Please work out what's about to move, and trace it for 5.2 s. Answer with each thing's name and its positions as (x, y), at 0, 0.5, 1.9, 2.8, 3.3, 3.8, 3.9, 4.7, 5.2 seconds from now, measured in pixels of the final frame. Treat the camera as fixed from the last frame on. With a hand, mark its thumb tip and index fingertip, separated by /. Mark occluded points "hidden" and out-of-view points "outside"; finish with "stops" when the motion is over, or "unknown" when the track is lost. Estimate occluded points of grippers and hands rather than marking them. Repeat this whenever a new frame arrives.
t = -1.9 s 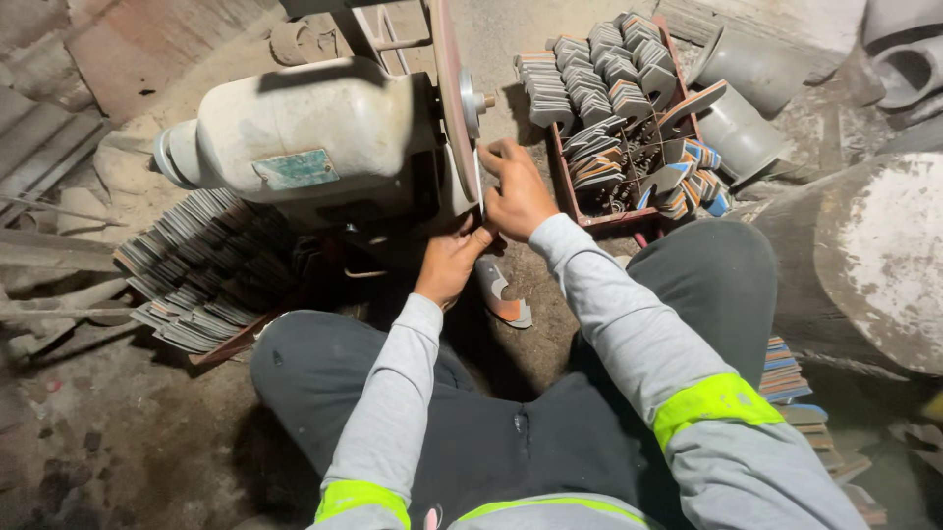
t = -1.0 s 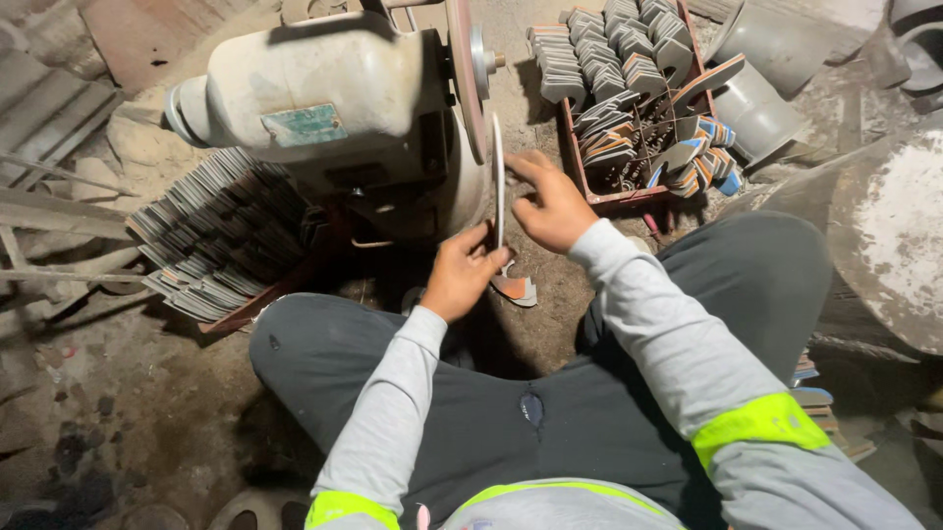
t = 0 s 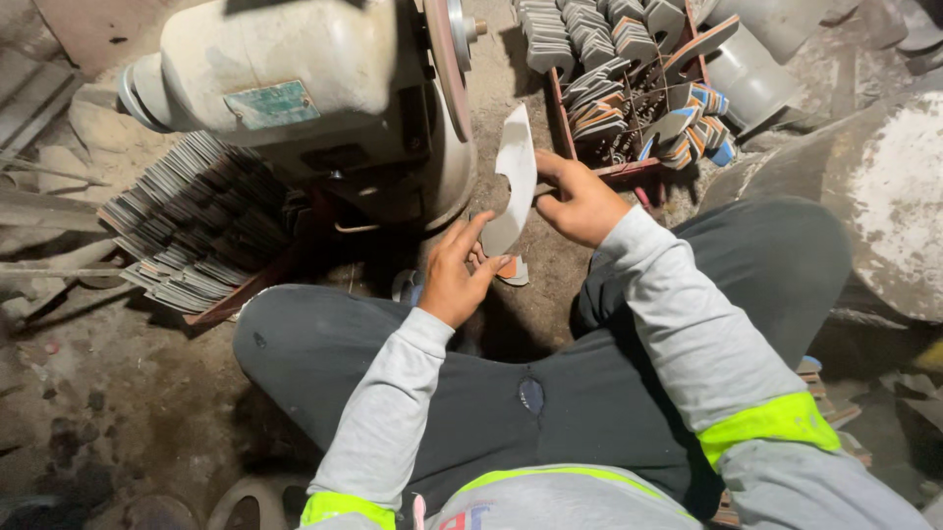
white curved flat piece: (517, 180) (472, 142) (492, 173) (484, 204) (487, 169) (480, 195) (488, 188) (548, 209) (502, 159)
left hand: (502, 263)/(490, 217) (484, 183)/(487, 191) (503, 217)/(509, 192) (498, 265)/(473, 217) (495, 211)/(502, 183) (490, 248)/(462, 193) (502, 249)/(474, 195) (503, 234)/(464, 180) (510, 224)/(496, 194)
right hand: (540, 202)/(512, 166) (495, 148)/(474, 101) (508, 176)/(494, 117) (546, 223)/(514, 169) (503, 164)/(483, 109) (544, 195)/(512, 159) (536, 188)/(507, 157) (541, 201)/(542, 181) (518, 155)/(506, 129)

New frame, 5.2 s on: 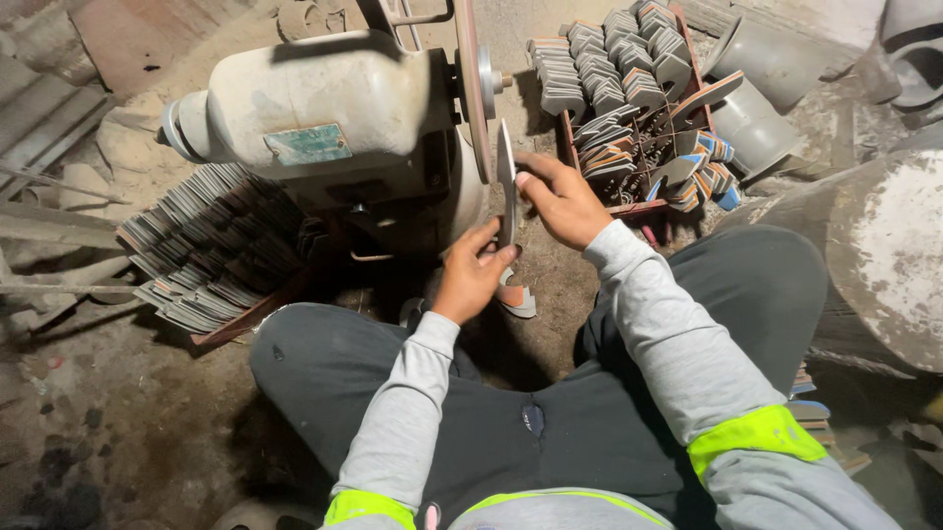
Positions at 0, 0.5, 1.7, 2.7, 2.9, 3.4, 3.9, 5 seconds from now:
white curved flat piece: (507, 188) (494, 188) (508, 247) (576, 280) stops
orange and grey curved flat piece: (511, 296) (511, 296) (511, 296) (494, 269) (493, 266) (510, 256) (510, 189) (499, 184)
left hand: (512, 249)/(500, 221) (506, 254)/(509, 229) (513, 306)/(508, 269) (506, 309)/(492, 270) (507, 309)/(492, 272) (500, 276)/(482, 243) (517, 247)/(522, 237) (510, 240)/(510, 223)
right hand: (522, 186)/(511, 161) (524, 204)/(495, 165) (536, 256)/(511, 216) (510, 275)/(511, 262) (494, 279)/(493, 263) (525, 227)/(514, 215) (519, 187)/(522, 136) (529, 195)/(507, 148)

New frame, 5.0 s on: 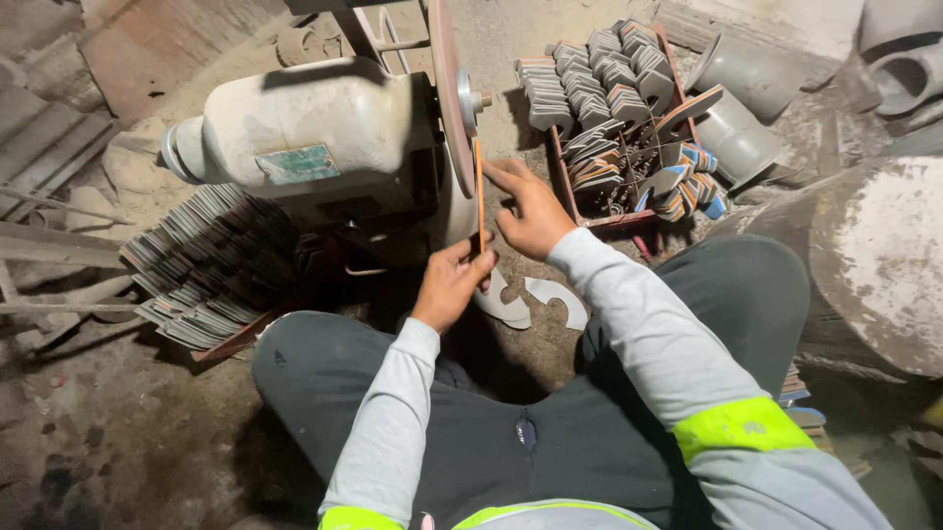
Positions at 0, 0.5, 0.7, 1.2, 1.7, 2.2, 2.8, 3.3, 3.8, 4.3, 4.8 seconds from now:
orange and grey curved flat piece: (480, 203) (477, 194) (485, 228) (478, 194) (479, 218) (519, 225) (496, 215) (482, 212) (497, 249) (484, 207) (492, 255)
left hand: (492, 257)/(493, 240) (488, 232)/(495, 238) (507, 288)/(507, 264) (491, 242)/(497, 236) (500, 282)/(506, 278) (552, 315)/(525, 296) (506, 265)/(503, 231) (477, 230)/(497, 225) (514, 310)/(479, 255) (477, 222)/(495, 227) (508, 314)/(479, 261)
right hand: (510, 213)/(487, 168) (497, 195)/(478, 147) (518, 235)/(486, 192) (503, 201)/(481, 151) (504, 238)/(483, 179) (554, 275)/(542, 237) (510, 213)/(499, 180) (498, 210)/(483, 166) (539, 253)/(514, 228) (492, 212)/(481, 156) (536, 272)/(500, 241)

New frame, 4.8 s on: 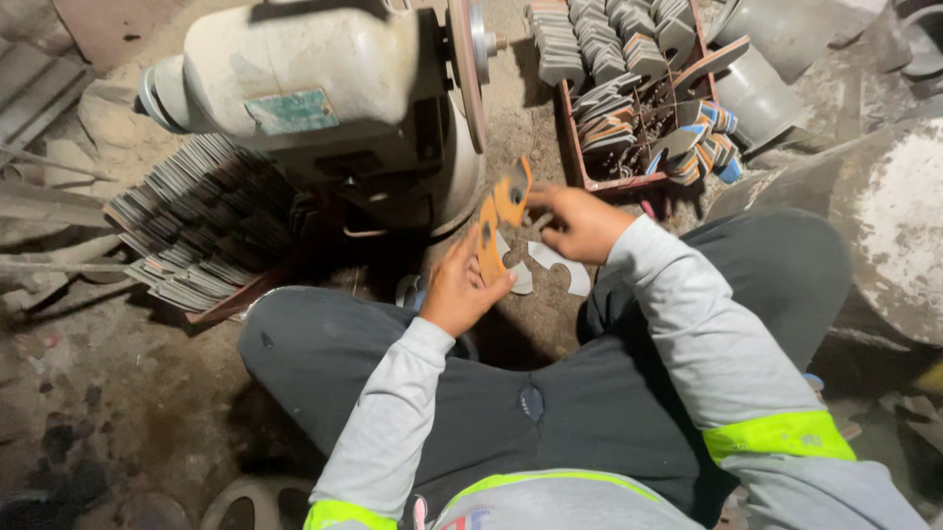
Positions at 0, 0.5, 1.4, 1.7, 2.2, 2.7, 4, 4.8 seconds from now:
orange and grey curved flat piece: (497, 218) (489, 162) (502, 195) (490, 167) (492, 208) (501, 219) (539, 216) (519, 199)
left hand: (512, 279)/(483, 224) (490, 196)/(504, 189) (519, 259)/(497, 210) (493, 201)/(510, 194) (477, 269)/(458, 206) (483, 246)/(452, 181) (505, 266)/(489, 231) (563, 271)/(507, 208)
right hand: (543, 235)/(506, 203) (508, 168)/(491, 127) (533, 197)/(511, 166) (498, 158)/(484, 109) (570, 194)/(528, 171) (531, 228)/(524, 203) (593, 168)/(573, 132) (519, 177)/(532, 172)

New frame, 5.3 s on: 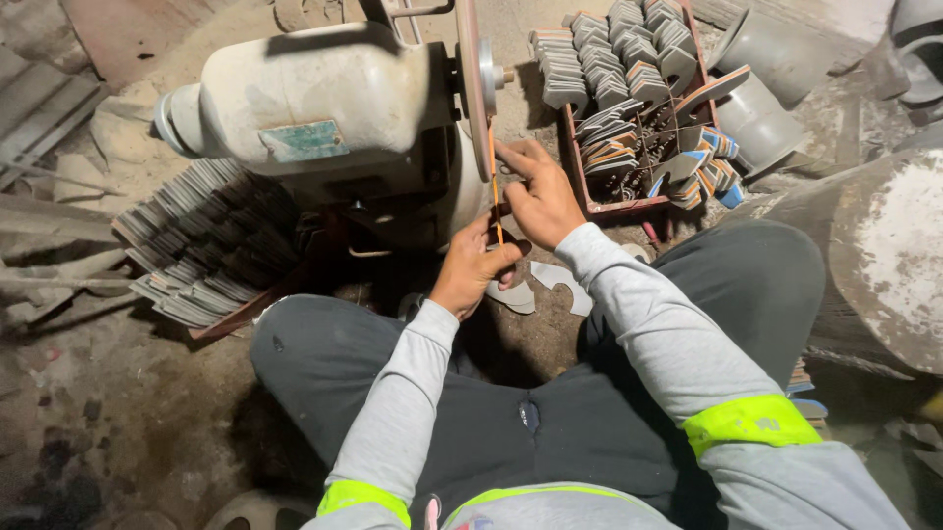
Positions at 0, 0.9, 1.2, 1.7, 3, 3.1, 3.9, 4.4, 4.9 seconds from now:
orange and grey curved flat piece: (495, 188) (380, 286) (296, 298) (276, 336) (334, 232) (332, 234) (306, 239) (322, 241) (353, 259)
red-handled pliers: (651, 233) (651, 233) (651, 233) (660, 259) (708, 291) (715, 295) (477, 278) (480, 286) (490, 292)
left hand: (521, 255)/(519, 212) (352, 257)/(378, 232) (252, 260)/(291, 276) (255, 294)/(284, 325) (272, 184)/(316, 205) (270, 183)/(317, 205) (243, 196)/(300, 209) (257, 195)/(313, 212) (350, 204)/(373, 239)
right hand: (517, 187)/(495, 147) (514, 337)/(513, 308) (821, 328)/(804, 314) (658, 282)/(659, 280) (785, 215)/(824, 174) (671, 222)/(688, 182) (490, 314)/(462, 266) (493, 313)/(479, 290) (513, 321)/(492, 307)

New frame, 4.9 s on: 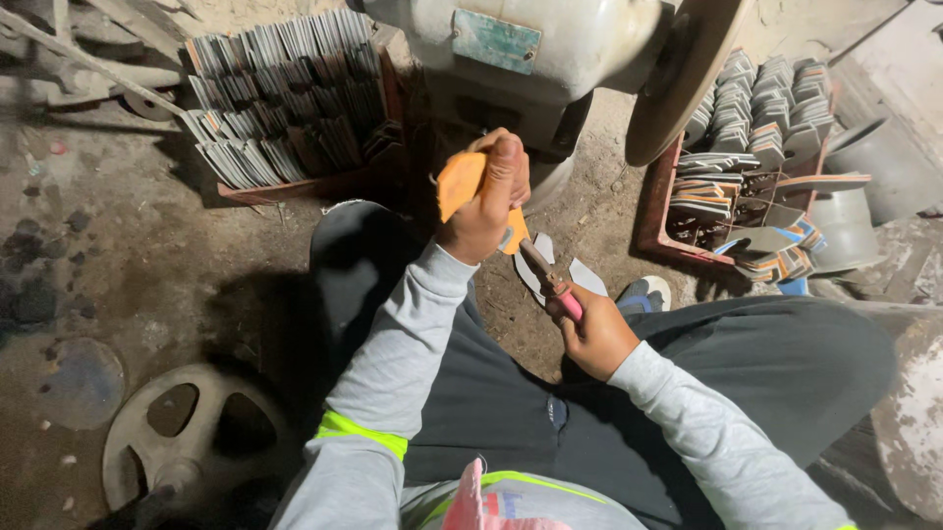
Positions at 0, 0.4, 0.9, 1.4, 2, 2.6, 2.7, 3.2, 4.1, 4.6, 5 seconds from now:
orange and grey curved flat piece: (480, 196) (458, 177) (476, 194) (687, 241) (620, 163) (592, 236) (585, 227) (609, 177) (644, 240) (604, 159) (607, 180)
red-handled pliers: (553, 283) (555, 275) (521, 341) (533, 265) stops
left hand: (513, 141)/(503, 185) (433, 110)/(466, 156) (421, 141)/(471, 159) (603, 341)/(607, 265) (615, 233)/(619, 208) (586, 300)/(569, 232) (571, 297)/(551, 224) (601, 238)/(608, 213) (602, 301)/(623, 284) (586, 210)/(573, 209) (583, 262)/(593, 247)
right hand: (565, 319)/(549, 298) (559, 308)/(556, 302) (537, 330)/(544, 288) (752, 243)/(736, 233) (631, 188)/(631, 140) (625, 257)/(615, 212) (634, 274)/(613, 239) (621, 188)/(628, 138) (697, 215)/(681, 213) (636, 161)/(632, 123) (619, 210)/(621, 158)

